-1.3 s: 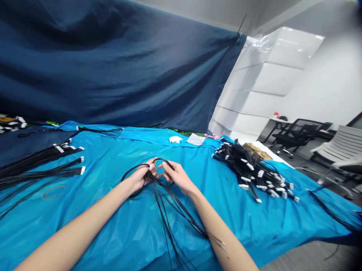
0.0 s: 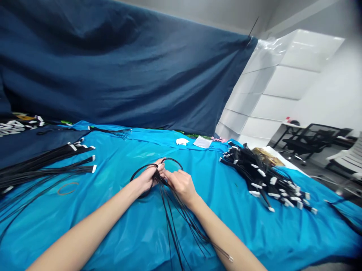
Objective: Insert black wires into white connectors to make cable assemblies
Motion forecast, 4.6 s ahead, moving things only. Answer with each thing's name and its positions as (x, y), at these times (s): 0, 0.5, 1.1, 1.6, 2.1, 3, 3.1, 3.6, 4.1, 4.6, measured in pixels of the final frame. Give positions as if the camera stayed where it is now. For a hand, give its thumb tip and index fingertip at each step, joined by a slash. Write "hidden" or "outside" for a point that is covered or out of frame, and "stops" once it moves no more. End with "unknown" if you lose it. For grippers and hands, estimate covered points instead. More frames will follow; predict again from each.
right hand: (166, 177)/(162, 173) (166, 184)/(161, 178) (165, 188)/(161, 182) (165, 184)/(163, 182) (166, 183)/(164, 183) (165, 183)/(164, 183) (165, 182)/(165, 183) (166, 182)/(165, 183) (165, 181)/(165, 181) (164, 181)/(162, 179)

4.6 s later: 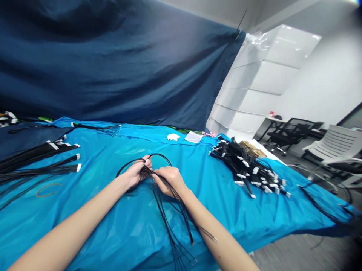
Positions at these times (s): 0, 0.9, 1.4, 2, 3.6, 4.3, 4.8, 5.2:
right hand: (153, 176)/(151, 175) (152, 176)/(148, 176) (153, 177)/(148, 176) (154, 177)/(150, 178) (149, 180)/(142, 171) (158, 167)/(152, 167) (169, 162)/(167, 161) (158, 172)/(153, 172)

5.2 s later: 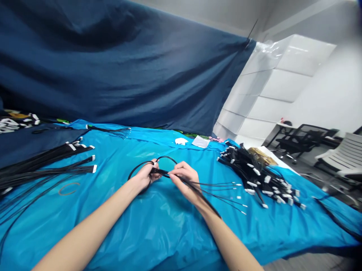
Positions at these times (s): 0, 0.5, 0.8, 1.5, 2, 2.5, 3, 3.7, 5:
black wire bundle with white connector: (157, 172) (159, 178) (156, 177) (157, 175) (158, 177) (154, 175) (147, 176) (162, 184) (163, 187)
left hand: (160, 165)/(159, 162) (166, 165)/(160, 167) (164, 162)/(159, 165) (162, 163)/(160, 165) (166, 161)/(161, 166) (165, 157)/(159, 165) (154, 152)/(150, 167) (169, 157)/(163, 175) (174, 163)/(168, 174)
right hand: (172, 177)/(168, 177) (163, 191)/(157, 186) (157, 193)/(153, 189) (161, 186)/(160, 175) (164, 186)/(167, 174) (164, 189)/(164, 177) (176, 184)/(166, 183) (167, 184)/(165, 183) (168, 182)/(166, 183)

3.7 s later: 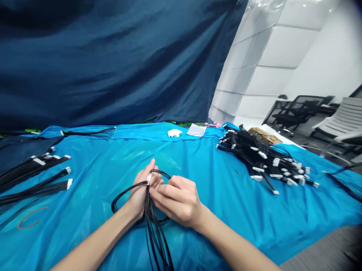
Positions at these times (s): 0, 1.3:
left hand: (154, 158)/(149, 182) (163, 164)/(158, 178)

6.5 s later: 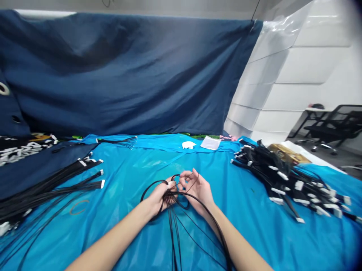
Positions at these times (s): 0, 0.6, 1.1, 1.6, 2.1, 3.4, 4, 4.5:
black wire bundle with white connector: (169, 196) (169, 193) (169, 200) (163, 194) (163, 187) (165, 189) (160, 191) (159, 191)
left hand: (178, 182)/(177, 180) (178, 182)/(176, 179) (181, 180)/(175, 187) (177, 179)/(166, 186) (171, 172)/(163, 178) (175, 174)/(176, 174) (175, 171)/(164, 183) (172, 176)/(172, 173)
right hand: (193, 168)/(183, 176) (190, 171)/(181, 181) (191, 172)/(187, 181) (187, 181)/(182, 176) (189, 174)/(183, 170) (196, 176)/(190, 187) (205, 175)/(194, 194) (196, 191)/(198, 197)

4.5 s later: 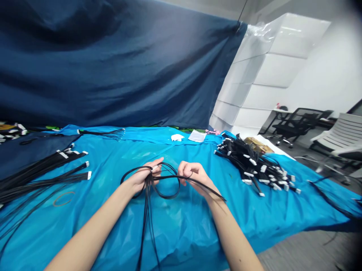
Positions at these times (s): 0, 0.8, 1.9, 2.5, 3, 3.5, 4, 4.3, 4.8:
black wire bundle with white connector: (151, 178) (151, 177) (149, 170) (148, 169) (151, 173) stops
left hand: (162, 166)/(162, 163) (160, 157)/(155, 166) (153, 156)/(153, 149) (153, 158)/(152, 150) (157, 160)/(151, 162) (160, 159)/(153, 167) (161, 160)/(153, 168) (160, 158)/(152, 168) (161, 162)/(153, 168)
right hand: (185, 175)/(187, 180) (165, 194)/(151, 187) (180, 172)/(171, 167) (174, 172)/(170, 165) (175, 170)/(175, 166) (175, 170)/(175, 164) (175, 170)/(172, 166) (176, 170)/(175, 174) (175, 170)/(174, 175)

